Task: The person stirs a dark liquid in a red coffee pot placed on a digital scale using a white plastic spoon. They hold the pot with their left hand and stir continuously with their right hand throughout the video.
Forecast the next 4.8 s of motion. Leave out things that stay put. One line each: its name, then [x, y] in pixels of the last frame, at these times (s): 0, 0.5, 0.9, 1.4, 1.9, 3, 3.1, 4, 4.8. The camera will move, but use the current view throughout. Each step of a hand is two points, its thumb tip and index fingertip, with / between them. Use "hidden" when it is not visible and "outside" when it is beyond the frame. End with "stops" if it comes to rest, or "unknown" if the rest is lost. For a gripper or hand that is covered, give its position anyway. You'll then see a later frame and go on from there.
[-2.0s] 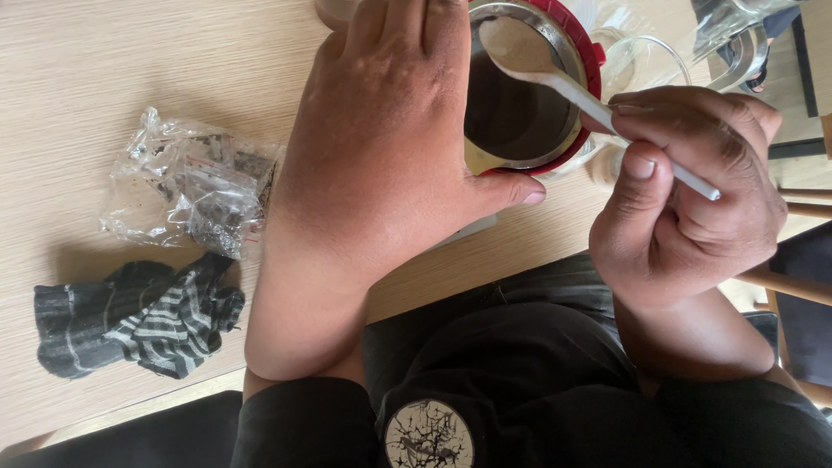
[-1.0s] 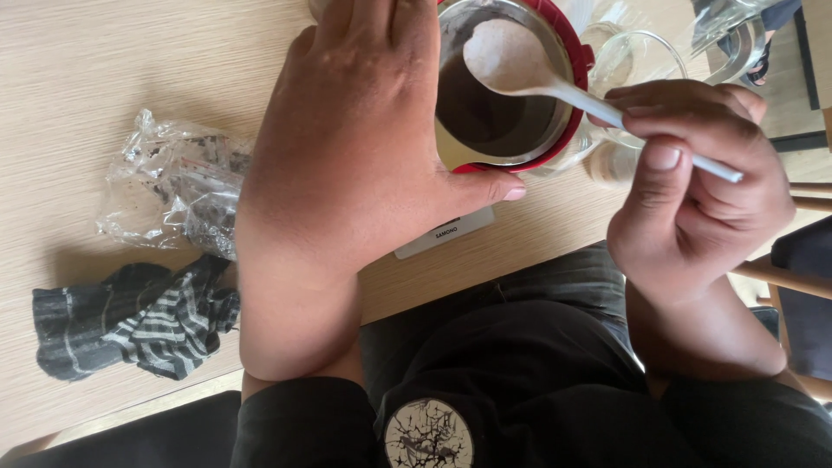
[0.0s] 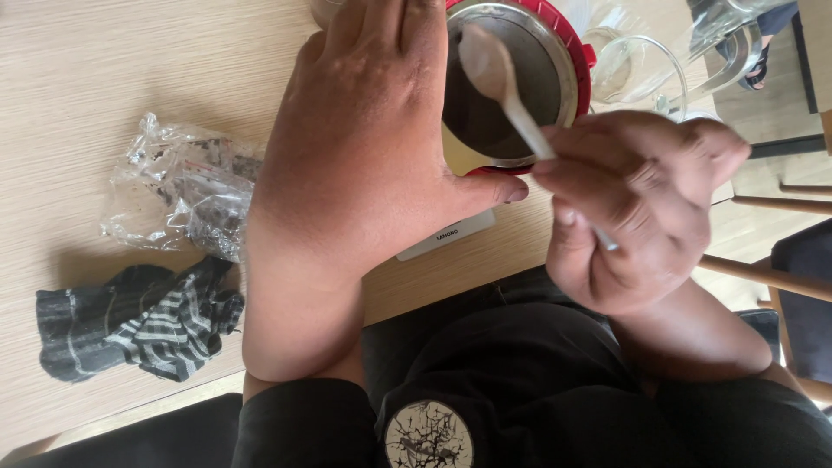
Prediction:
white plastic spoon: [529, 131] [544, 114] [551, 131] [519, 147] [522, 124] [518, 141] [524, 153] [576, 95] [575, 116]
metal mesh coffee filter: [501, 82] [497, 80] [489, 81] [485, 76] [487, 73] [493, 75] [491, 72] [491, 81] [493, 86]
red coffee dripper pot: [504, 85] [498, 84] [489, 85] [487, 81] [489, 77] [495, 82] [492, 80] [494, 85] [496, 90]
left hand: [516, 188]/[436, 8] [507, 193]/outside [486, 179]/[438, 20] [473, 178]/[401, 85] [472, 174]/[417, 77] [468, 163]/[390, 112] [467, 162]/[374, 116] [438, 152]/[380, 117] [442, 158]/[376, 119]
right hand: [569, 194]/[547, 162] [603, 186]/[570, 148] [619, 190]/[593, 176] [577, 213]/[541, 185] [575, 190]/[546, 161] [577, 203]/[550, 169] [577, 219]/[547, 184] [662, 121]/[630, 107] [679, 121]/[643, 118]

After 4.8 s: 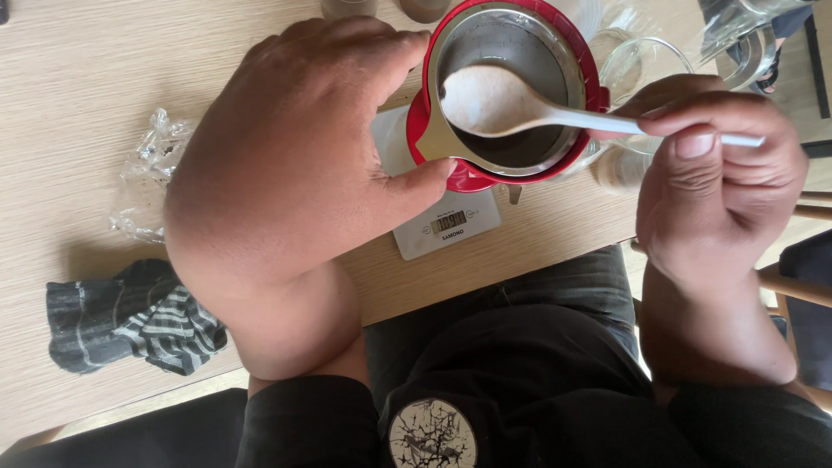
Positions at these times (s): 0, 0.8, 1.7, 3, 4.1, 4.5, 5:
white plastic spoon: [588, 120] [580, 107] [604, 122] [629, 101] [615, 92] [607, 98] [600, 106]
left hand: [454, 159]/[390, 120] [454, 160]/[407, 108] [436, 133]/[403, 71] [444, 148]/[421, 61] [418, 133]/[405, 87] [403, 123]/[398, 121] [411, 122]/[408, 124]
right hand: [694, 126]/[656, 122] [687, 108]/[651, 106] [711, 114]/[686, 113] [739, 112]/[682, 113] [700, 119]/[649, 112] [685, 112]/[641, 111] [677, 117]/[633, 117]

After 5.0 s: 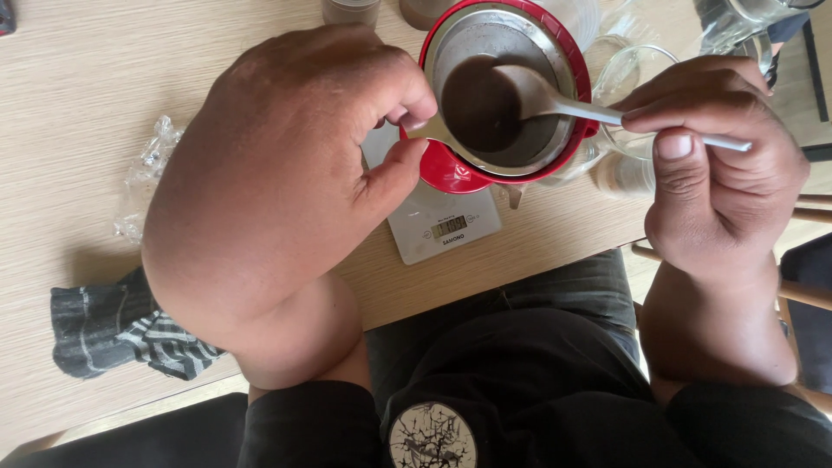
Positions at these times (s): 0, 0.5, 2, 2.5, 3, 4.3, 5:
white plastic spoon: [598, 113] [593, 119] [620, 104] [677, 54] [701, 34] [643, 72] [645, 75]
metal mesh coffee filter: [501, 88] [514, 82] [520, 69] [557, 42] [573, 26] [576, 27] [581, 26]
left hand: [412, 129]/[410, 132] [425, 131]/[434, 106] [441, 82]/[432, 129] [448, 56]/[464, 92] [448, 41]/[482, 63] [475, 28]/[501, 50] [476, 24]/[506, 48]
right hand: [674, 124]/[631, 124] [663, 124]/[625, 122] [703, 110]/[653, 112] outside/[758, 93] outside/[779, 101] [815, 91]/[707, 82] [817, 92]/[712, 87]

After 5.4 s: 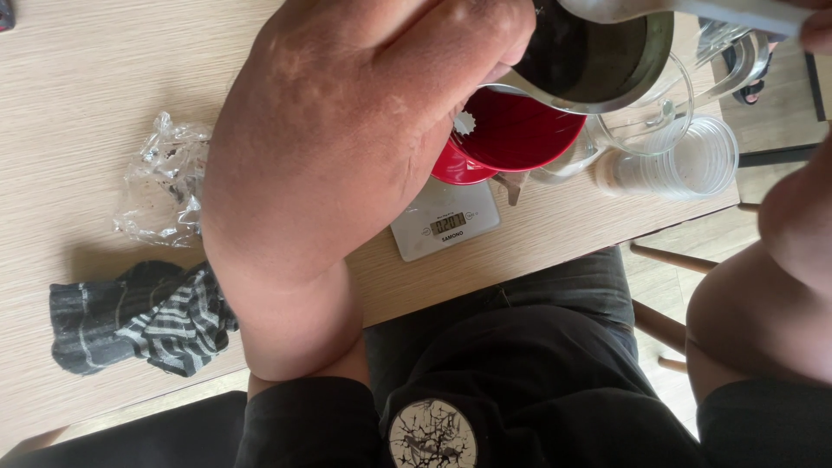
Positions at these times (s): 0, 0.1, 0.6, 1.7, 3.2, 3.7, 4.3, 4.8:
white plastic spoon: [695, 5] [676, 37] [654, 74] hidden hidden hidden [675, 29] [667, 36]
metal mesh coffee filter: [575, 21] [575, 21] hidden hidden [578, 34] [571, 37] [549, 51] [532, 64]
right hand: [812, 135]/[744, 68] [831, 97]/[738, 64] [801, 108]/[699, 101] unknown

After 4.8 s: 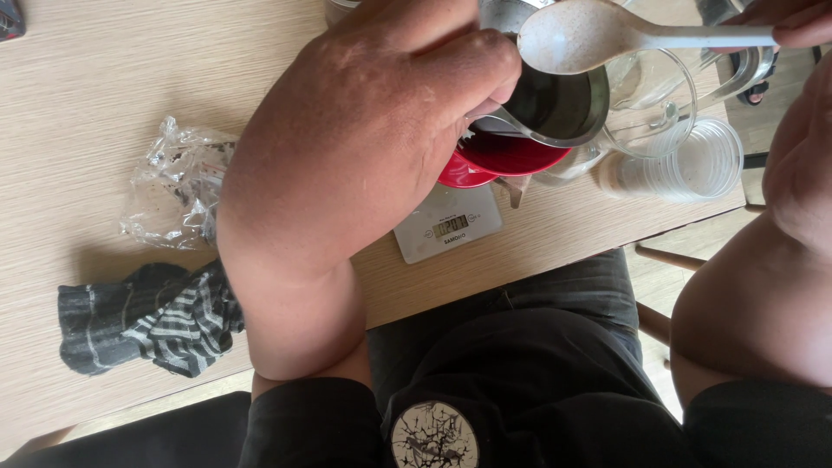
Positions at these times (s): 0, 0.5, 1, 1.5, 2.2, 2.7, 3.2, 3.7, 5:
white plastic spoon: [670, 36] [663, 45] [642, 62] [601, 123] [640, 71] [597, 128] [645, 73] [608, 124] [640, 81]
metal mesh coffee filter: [533, 65] [525, 74] [516, 83] stops
left hand: [456, 73]/[459, 109] [453, 91]/[448, 119] [421, 144]/[468, 56] [521, 204]/outside [536, 178]/outside [529, 189]/outside [524, 181]/outside [474, 93]/[415, 118] [456, 78]/[436, 94]
right hand: outside/[781, 42] outside/[771, 48] [826, 52]/[732, 59] [667, 116]/[617, 122] [764, 69]/[691, 71] [659, 128]/[610, 133] [739, 78]/[679, 76] [681, 118]/[632, 121] [739, 92]/[676, 88]

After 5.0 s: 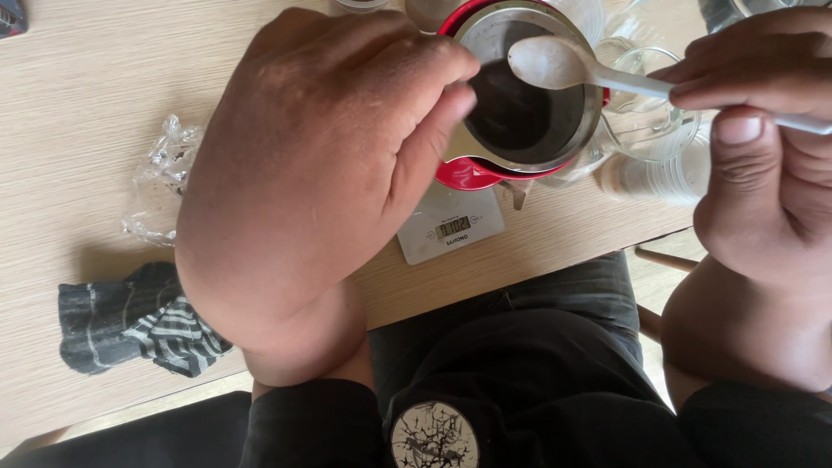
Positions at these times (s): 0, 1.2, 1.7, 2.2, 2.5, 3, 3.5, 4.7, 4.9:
white plastic spoon: [647, 86] [604, 151] [641, 107] [666, 97] [624, 122] [665, 119] [603, 164] [652, 109] [635, 125]
left hand: [464, 81]/[443, 97] [444, 152]/[436, 148] [438, 152]/[428, 152] [429, 160]/[435, 154] [434, 157]/[436, 153] [428, 161]/[436, 155] [430, 162]/[435, 157] [431, 158]/[435, 157] [433, 156]/[440, 156]
right hand: [747, 98]/[683, 93] [665, 161]/[622, 158] [724, 125]/[665, 117] [744, 123]/[686, 121] [688, 126]/[642, 126] [761, 148]/[693, 147] [659, 183]/[619, 179] [740, 138]/[687, 130] [702, 141]/[651, 137]

